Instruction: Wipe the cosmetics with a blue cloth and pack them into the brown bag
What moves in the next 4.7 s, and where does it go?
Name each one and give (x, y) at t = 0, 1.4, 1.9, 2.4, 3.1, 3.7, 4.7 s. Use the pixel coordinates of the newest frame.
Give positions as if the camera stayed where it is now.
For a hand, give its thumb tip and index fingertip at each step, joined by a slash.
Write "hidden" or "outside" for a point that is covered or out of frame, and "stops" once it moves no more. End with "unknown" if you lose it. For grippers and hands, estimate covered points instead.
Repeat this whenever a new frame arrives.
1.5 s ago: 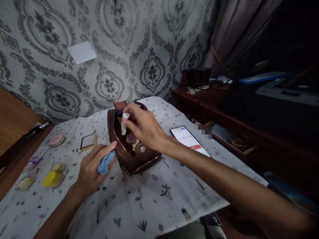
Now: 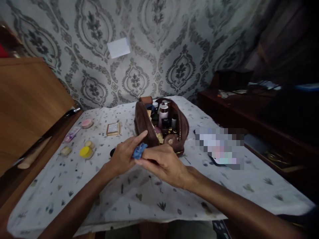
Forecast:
blue cloth: (139, 151) hidden (95, 133) (94, 141) (102, 156) (112, 174) (101, 164)
pink cosmetic tube: (71, 135) hidden hidden hidden (108, 172) (101, 161) (112, 162)
right hand: (136, 159)/(148, 169) (119, 149)/(122, 153) (118, 150)/(121, 151) (114, 166)/(110, 158) (117, 163)/(120, 158) (121, 165)/(120, 166) (117, 168)/(115, 156)

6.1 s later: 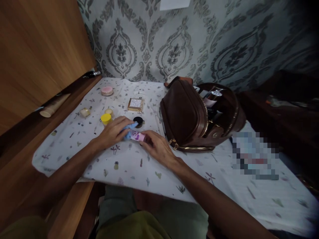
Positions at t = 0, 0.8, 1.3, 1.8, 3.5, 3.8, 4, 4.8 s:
blue cloth: (130, 129) (124, 129) (144, 134) (144, 133) (206, 154) (207, 154) (208, 153) (207, 135)
pink cosmetic tube: (137, 136) (139, 131) (148, 133) (148, 134) (221, 133) (211, 134) (206, 134) (204, 130)
left hand: (130, 129)/(136, 124) (128, 127)/(132, 124) (141, 137)/(148, 130) (142, 141)/(145, 130) (206, 156)/(226, 146) (203, 155)/(227, 144) (205, 155)/(226, 143) (202, 134)/(219, 121)
right hand: (141, 141)/(139, 135) (144, 136)/(144, 130) (146, 135)/(146, 135) (149, 130)/(149, 135) (256, 125)/(244, 127) unknown

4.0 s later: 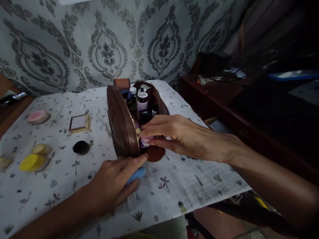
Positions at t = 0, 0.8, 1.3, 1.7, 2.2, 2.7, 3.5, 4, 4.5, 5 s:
blue cloth: (137, 175) (123, 160) (114, 174) (79, 147) (78, 149) (70, 155) (67, 148) (48, 131) (32, 117) (47, 132)
round pink powder compact: (38, 118) (38, 118) (38, 118) (38, 118) (38, 118) (38, 118) (38, 118) (40, 116) (42, 115) (59, 126)
small black jar: (81, 147) (81, 147) (81, 147) (83, 149) (86, 152) (77, 155) (75, 156) (75, 156) (73, 153) (78, 155)
left hand: (138, 175)/(151, 155) (122, 158)/(132, 138) (110, 175)/(115, 162) (82, 149)/(82, 140) (79, 143)/(79, 143) (73, 142)/(76, 147) (62, 136)/(69, 132) (45, 115)/(39, 112) (37, 116)/(31, 111) (45, 125)/(46, 119)
right hand: (147, 142)/(142, 147) (158, 146)/(145, 140) (159, 151)/(143, 144) (96, 194)/(88, 198) (83, 160)/(83, 152) (81, 164)/(77, 150) (80, 167)/(72, 153) (82, 166)/(71, 154) (77, 171)/(63, 162) (80, 166)/(68, 157)

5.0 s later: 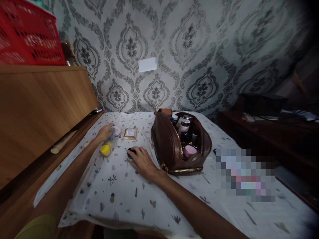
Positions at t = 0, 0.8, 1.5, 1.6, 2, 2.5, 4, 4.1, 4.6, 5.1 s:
blue cloth: (112, 133) (117, 134) (123, 149) (123, 150) (130, 153) (124, 151) (126, 151) (127, 152) (122, 152) (127, 152)
round pink powder compact: (117, 132) (122, 142) (127, 152) (127, 154) (130, 157) (126, 155) (131, 158) stops
small black jar: (131, 153) (138, 153) (138, 152) (138, 152) (138, 152) (137, 152) hidden hidden (137, 153) (137, 153)
left hand: (113, 129)/(114, 125) (118, 131)/(119, 129) (127, 143)/(124, 145) (127, 144)/(124, 146) (134, 166)/(134, 147) (129, 155)/(128, 151) (124, 151)/(129, 150) (126, 155)/(131, 150) (125, 152)/(128, 146) (130, 159)/(134, 151)
right hand: (131, 162)/(126, 152) (136, 156)/(136, 149) (138, 156)/(136, 147) (138, 156)/(136, 147) (138, 157)/(135, 147) (133, 161)/(132, 151) (130, 163)/(130, 159) stops

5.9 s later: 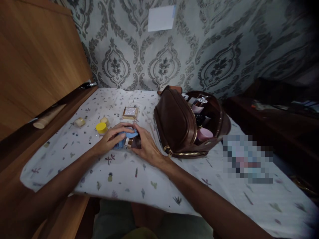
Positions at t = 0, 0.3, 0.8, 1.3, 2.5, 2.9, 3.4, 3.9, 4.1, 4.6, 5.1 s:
blue cloth: (126, 137) (126, 137) (131, 134) (126, 132) (127, 148) (126, 142) (120, 144) (123, 142) (129, 134) (138, 139) (141, 142)
round pink powder compact: (130, 141) (130, 141) (135, 138) (141, 127) (138, 137) (134, 143) (128, 143) (134, 138) (141, 136) (146, 138) (149, 143)
left hand: (126, 134)/(134, 133) (127, 136)/(135, 133) (128, 137)/(134, 134) (125, 133)/(130, 131) (127, 138)/(132, 137) (130, 134)/(136, 130) (126, 126)/(126, 133) (130, 117)/(128, 127) (137, 118)/(135, 125) (147, 134)/(144, 136) (147, 138)/(151, 128)
right hand: (129, 147)/(132, 122) (128, 147)/(130, 126) (129, 142)/(135, 126) (138, 131)/(142, 123) (141, 136)/(132, 132) (137, 143)/(130, 137) (133, 140)/(131, 135) (141, 130)/(134, 132) (148, 128)/(141, 129) (151, 125)/(145, 133) (153, 126)/(147, 133)

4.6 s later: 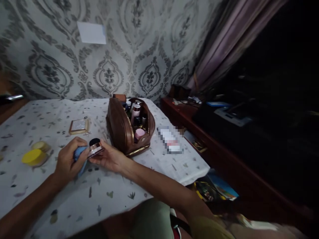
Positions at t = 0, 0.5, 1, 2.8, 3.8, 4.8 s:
blue cloth: (80, 157) (88, 158) (89, 162) (115, 131) hidden hidden
round pink powder compact: (95, 151) (98, 155) (98, 154) hidden (126, 120) hidden
left hand: (90, 149)/(88, 150) (94, 151)/(98, 140) (91, 143)/(96, 138) (118, 134)/(131, 128) (116, 135)/(129, 128) (116, 135)/(129, 129)
right hand: (99, 136)/(95, 146) (98, 137)/(96, 144) (98, 143)/(91, 145) unknown

